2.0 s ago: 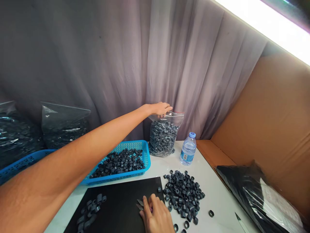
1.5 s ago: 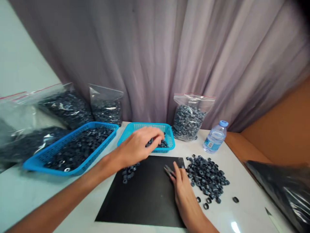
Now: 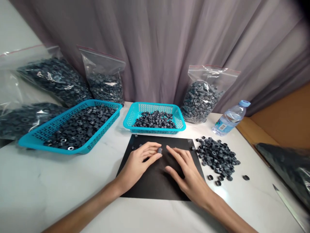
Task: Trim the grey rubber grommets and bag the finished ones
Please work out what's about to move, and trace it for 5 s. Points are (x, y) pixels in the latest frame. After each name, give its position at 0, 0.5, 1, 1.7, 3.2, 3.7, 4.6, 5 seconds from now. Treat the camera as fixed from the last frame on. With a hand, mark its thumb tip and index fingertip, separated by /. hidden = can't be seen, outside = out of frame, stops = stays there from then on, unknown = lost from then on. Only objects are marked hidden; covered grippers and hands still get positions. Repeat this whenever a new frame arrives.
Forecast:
handful of grey rubber grommets: (159, 150) (169, 162) (165, 161) (166, 164) (167, 165) (165, 164) hidden hidden
left hand: (161, 155)/(162, 148) (172, 169)/(172, 159) (166, 166)/(169, 161) (167, 167)/(169, 162) (171, 170)/(177, 159) (165, 161)/(176, 164) (136, 139)/(134, 137) (140, 137)/(141, 141)
right hand: (171, 168)/(169, 148) (176, 165)/(175, 167) (179, 163)/(177, 164) (175, 168)/(175, 165) (179, 168)/(179, 174) (180, 166)/(178, 171) (160, 154)/(157, 145) (158, 147)/(157, 149)

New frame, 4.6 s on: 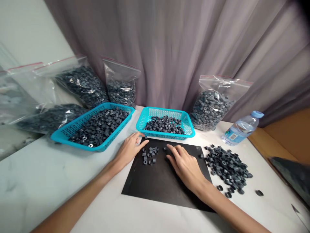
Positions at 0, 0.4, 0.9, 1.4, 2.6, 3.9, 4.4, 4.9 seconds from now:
handful of grey rubber grommets: hidden hidden (159, 157) (158, 164) (159, 160) (147, 149) (141, 143) (139, 143)
grey rubber grommet: (165, 149) (166, 149) (169, 149) (165, 153) (163, 157) hidden hidden hidden
left hand: (148, 140)/(145, 138) (153, 138)/(153, 143) (164, 147)/(168, 153) (161, 151)/(166, 156) (160, 152)/(162, 155) (153, 141)/(155, 146) (146, 147)/(146, 147) (151, 144)/(147, 148)
right hand: (170, 156)/(167, 148) (169, 150)/(168, 151) (171, 148)/(170, 150) (166, 152)/(166, 156) (166, 155)/(164, 159) (166, 158)/(156, 147) (163, 156)/(159, 152) (166, 157)/(164, 158)

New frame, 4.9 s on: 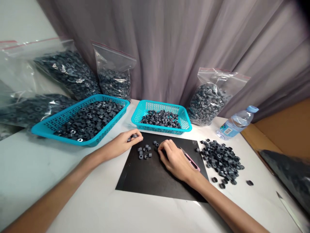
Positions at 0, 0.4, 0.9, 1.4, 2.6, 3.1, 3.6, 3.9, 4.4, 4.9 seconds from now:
handful of grey rubber grommets: (133, 137) (150, 156) (150, 155) (152, 154) (140, 146) (144, 150) (147, 149) (147, 149) (148, 152) (150, 154)
grey rubber grommet: hidden hidden hidden hidden (154, 143) (159, 144) (157, 144) (160, 146) (159, 148) (162, 150)
left hand: (146, 138)/(142, 143) (158, 145)/(160, 154) (152, 140)/(162, 150) (156, 145)/(162, 148) (147, 137)/(150, 138) (152, 140)/(156, 145) (157, 144)/(159, 148) (159, 149)/(157, 148) (160, 152)/(157, 151) (155, 143)/(161, 148)
right hand: (161, 151)/(159, 153) (167, 152)/(166, 152) (172, 148)/(172, 149) (165, 153)/(164, 154) (158, 146)/(153, 142) (161, 146)/(159, 142) (159, 150)/(157, 140) (163, 148)/(160, 144) (163, 150)/(162, 150) (164, 148)/(164, 151)

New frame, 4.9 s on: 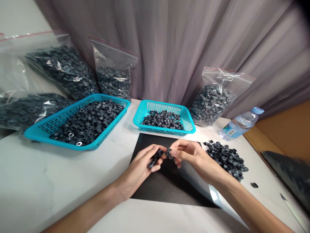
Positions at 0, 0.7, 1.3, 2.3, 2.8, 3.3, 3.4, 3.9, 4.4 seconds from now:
handful of grey rubber grommets: (155, 158) (157, 168) (138, 140) hidden hidden (151, 158) stops
grey rubber grommet: (170, 154) (155, 165) hidden hidden hidden hidden hidden hidden hidden
grey rubber grommet: hidden hidden hidden (158, 149) (163, 151) (165, 150) stops
left hand: (161, 146)/(168, 152) (161, 150)/(168, 157) (142, 133)/(145, 135) (154, 141)/(155, 150) (159, 146)/(159, 156) (160, 147)/(161, 156) (159, 145)/(161, 155) (158, 146)/(164, 152) (157, 150)/(165, 148)
right hand: (172, 153)/(171, 156) (159, 164)/(158, 166) (162, 150)/(155, 141) (165, 149)/(161, 150) (167, 150)/(164, 151) (170, 152)/(167, 150) (170, 152)/(167, 150) (173, 153)/(169, 150) (174, 156)/(167, 150)

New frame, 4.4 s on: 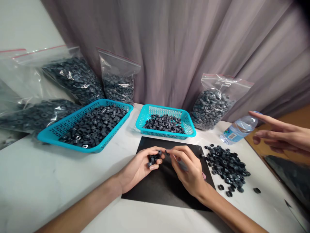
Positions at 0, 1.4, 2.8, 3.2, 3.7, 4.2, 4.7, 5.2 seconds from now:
left hand: (159, 153)/(166, 151) (159, 151)/(168, 150) (161, 149)/(168, 147) (162, 150)/(170, 149) (162, 151)/(168, 149) (165, 154)/(170, 149) (164, 153)/(169, 150) (161, 149)/(166, 152)
right hand: (174, 159)/(168, 153) (175, 159)/(167, 155) (175, 155)/(171, 150) (176, 153)/(172, 150) (175, 157)/(172, 152) (172, 159)/(174, 148) (172, 160)/(175, 149) (170, 160)/(170, 147)

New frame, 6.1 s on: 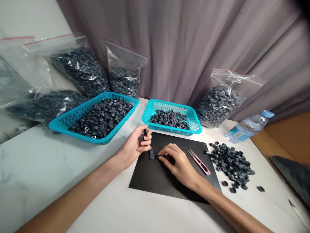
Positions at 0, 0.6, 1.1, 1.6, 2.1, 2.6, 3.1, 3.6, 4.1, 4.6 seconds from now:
handful of grey rubber grommets: (143, 135) (158, 157) (162, 155) (155, 147) (138, 133) (149, 144) (157, 148) (157, 145) (157, 146) (154, 140)
grey rubber grommet: hidden hidden hidden hidden hidden (160, 142) (164, 140) (165, 139) (166, 140) hidden
left hand: (149, 128)/(147, 136) (163, 146)/(165, 151) (163, 145)/(168, 152) (159, 137)/(163, 142) (144, 126)/(142, 128) (155, 135)/(155, 140) (163, 135)/(166, 144) (164, 137)/(161, 144) (165, 139)/(164, 146) (162, 134)/(157, 139)
right hand: (161, 157)/(159, 158) (166, 153)/(160, 149) (172, 153)/(167, 147) (173, 146)/(171, 140) (150, 155)/(150, 147) (163, 144)/(161, 142) (168, 143)/(165, 139) (169, 143)/(166, 140) (171, 143)/(166, 142) (177, 138)/(175, 139)

